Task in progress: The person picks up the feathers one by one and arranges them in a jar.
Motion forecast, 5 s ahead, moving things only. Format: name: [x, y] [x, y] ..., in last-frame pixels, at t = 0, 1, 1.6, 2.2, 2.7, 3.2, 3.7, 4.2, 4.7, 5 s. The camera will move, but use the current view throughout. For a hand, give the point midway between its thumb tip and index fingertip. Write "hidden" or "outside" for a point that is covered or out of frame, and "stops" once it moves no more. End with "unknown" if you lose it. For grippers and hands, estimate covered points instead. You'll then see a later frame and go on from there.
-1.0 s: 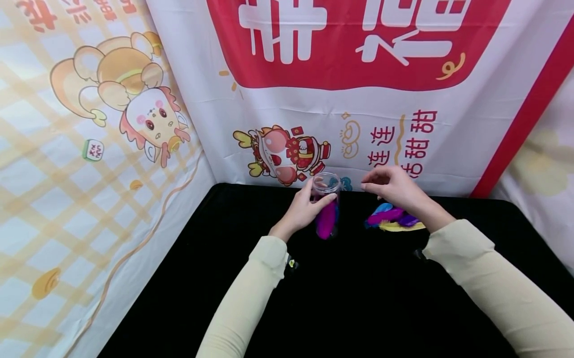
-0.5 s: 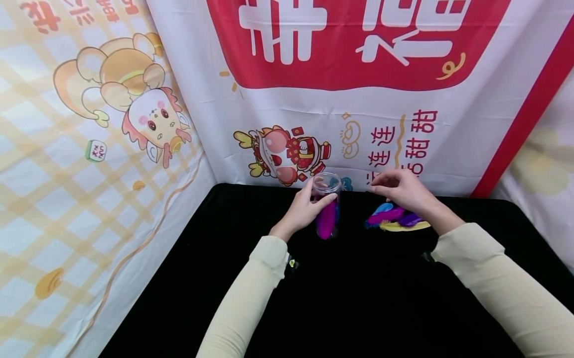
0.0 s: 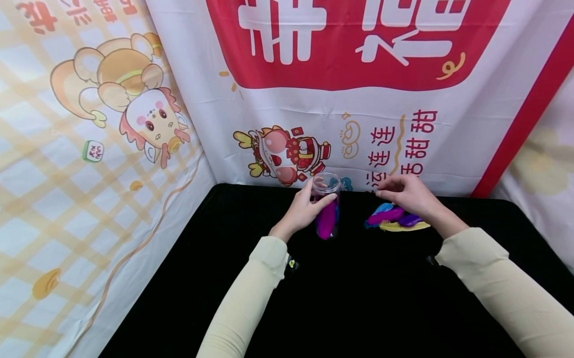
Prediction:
yellow feather: [404, 228] [404, 228] [404, 228] [390, 227] [389, 227] [388, 228] [384, 223] [385, 221] [397, 230] [398, 229]
right hand: [372, 192] [381, 210] [383, 219] [382, 227] [381, 228] [380, 229] [383, 228] [378, 222] [378, 216] [381, 215]

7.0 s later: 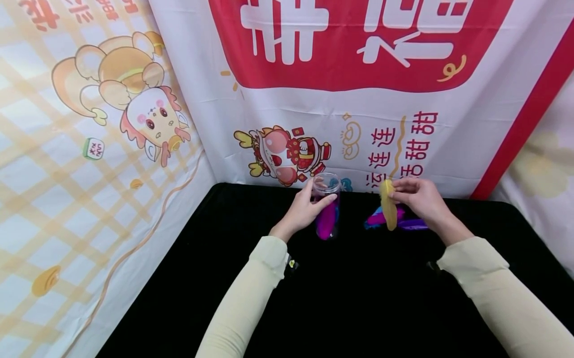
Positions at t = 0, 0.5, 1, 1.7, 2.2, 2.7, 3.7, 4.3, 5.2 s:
yellow feather: [388, 205] [384, 200] [378, 192] [369, 177] [360, 166] [353, 158] [344, 155] [340, 160] [335, 158]
right hand: [385, 190] [380, 185] [375, 177] [371, 161] [365, 151] [359, 142] [348, 140] [343, 146] [339, 142]

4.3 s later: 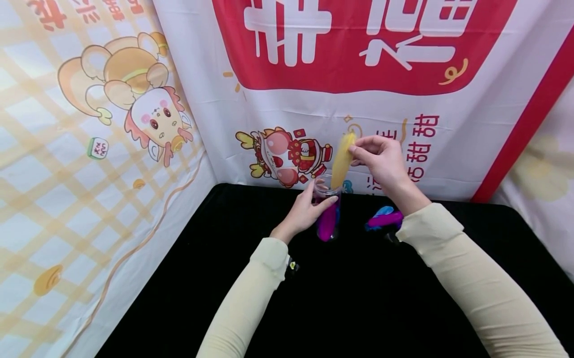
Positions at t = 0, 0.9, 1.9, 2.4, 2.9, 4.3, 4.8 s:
yellow feather: [342, 161] [337, 159] [338, 165] [330, 171] [328, 179] [321, 217] [321, 217]
right hand: [345, 147] [341, 143] [339, 154] [332, 159] [328, 167] [326, 174] [330, 172]

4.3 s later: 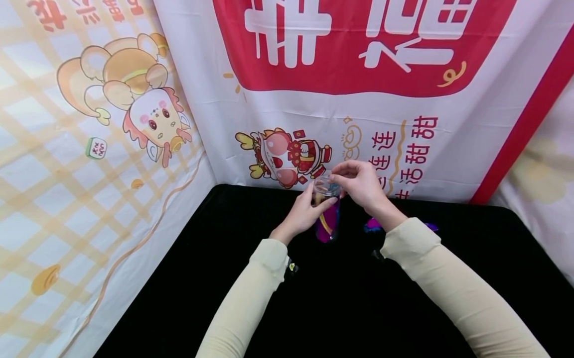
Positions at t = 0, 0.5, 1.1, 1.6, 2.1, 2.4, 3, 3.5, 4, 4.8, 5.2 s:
purple feather: [432, 228] [432, 228] [432, 228] [432, 228] [432, 228] [432, 228] [432, 228] [432, 228] [432, 228] [411, 228] [413, 230]
right hand: [326, 175] [330, 173] [337, 176] [350, 180] [362, 184] [371, 187] [389, 193] [397, 202] [401, 209] [404, 221] [404, 225]

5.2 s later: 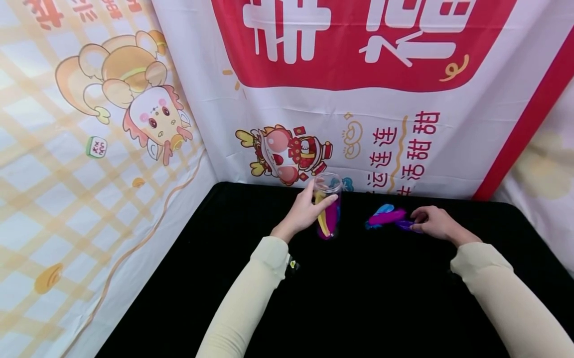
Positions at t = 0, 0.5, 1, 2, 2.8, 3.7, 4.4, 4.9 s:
purple feather: [412, 227] [412, 231] [408, 229] [399, 218] [398, 205] [389, 197] [381, 189] [379, 186]
right hand: [405, 222] [402, 227] [400, 226] [396, 216] [395, 201] [385, 193] [379, 187] [376, 183]

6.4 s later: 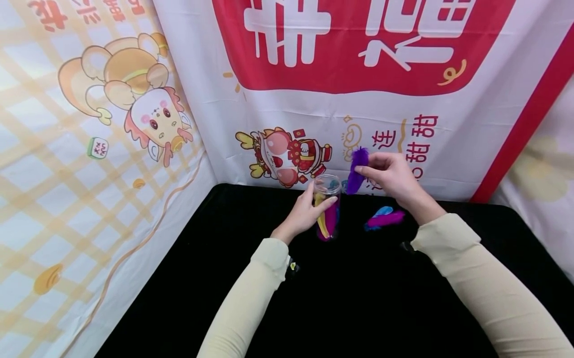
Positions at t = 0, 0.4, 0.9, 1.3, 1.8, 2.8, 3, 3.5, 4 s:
purple feather: [357, 171] [348, 165] [339, 165] [334, 172] [331, 179] [330, 191] [329, 216] stops
right hand: [351, 168] [344, 160] [335, 160] [328, 168] [326, 175] [325, 178] [326, 178] [327, 178] [336, 180]

